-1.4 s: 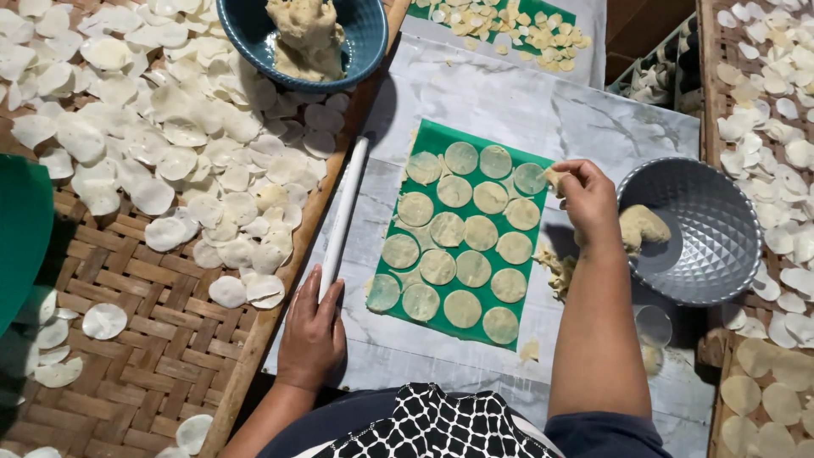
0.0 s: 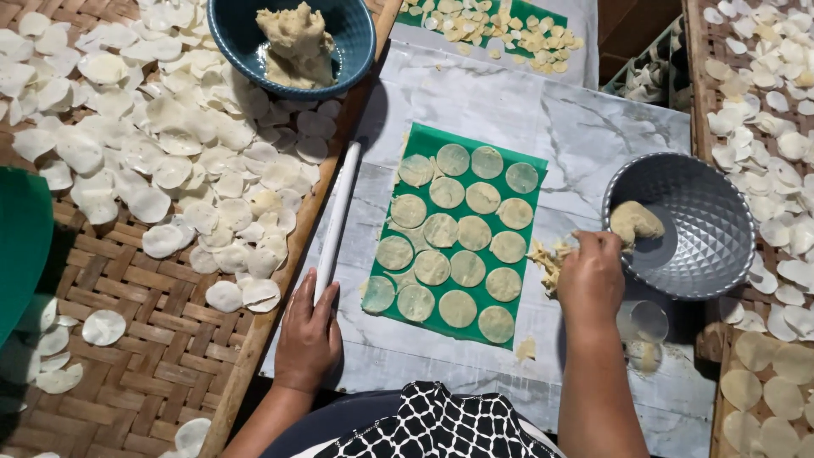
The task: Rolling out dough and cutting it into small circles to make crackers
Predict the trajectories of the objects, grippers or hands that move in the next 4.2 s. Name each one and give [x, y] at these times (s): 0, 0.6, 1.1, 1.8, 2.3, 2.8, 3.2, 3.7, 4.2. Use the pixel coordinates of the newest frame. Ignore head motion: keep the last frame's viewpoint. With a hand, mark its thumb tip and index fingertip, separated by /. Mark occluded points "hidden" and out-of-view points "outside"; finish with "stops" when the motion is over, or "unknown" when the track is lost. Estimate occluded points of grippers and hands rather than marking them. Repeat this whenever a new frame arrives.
bunch of thin dough trimmings: [416, 239] [416, 239] [443, 187] [412, 243] [409, 276] [423, 266] [533, 261] stops
right hand: [576, 256]/[574, 237] [437, 164]/[429, 153] [453, 184]/[456, 183] [411, 239]/[420, 235] [416, 269]/[423, 262] [423, 266]/[426, 261] [548, 260]/[554, 255] [544, 263]/[554, 249] [416, 232]/[421, 227]

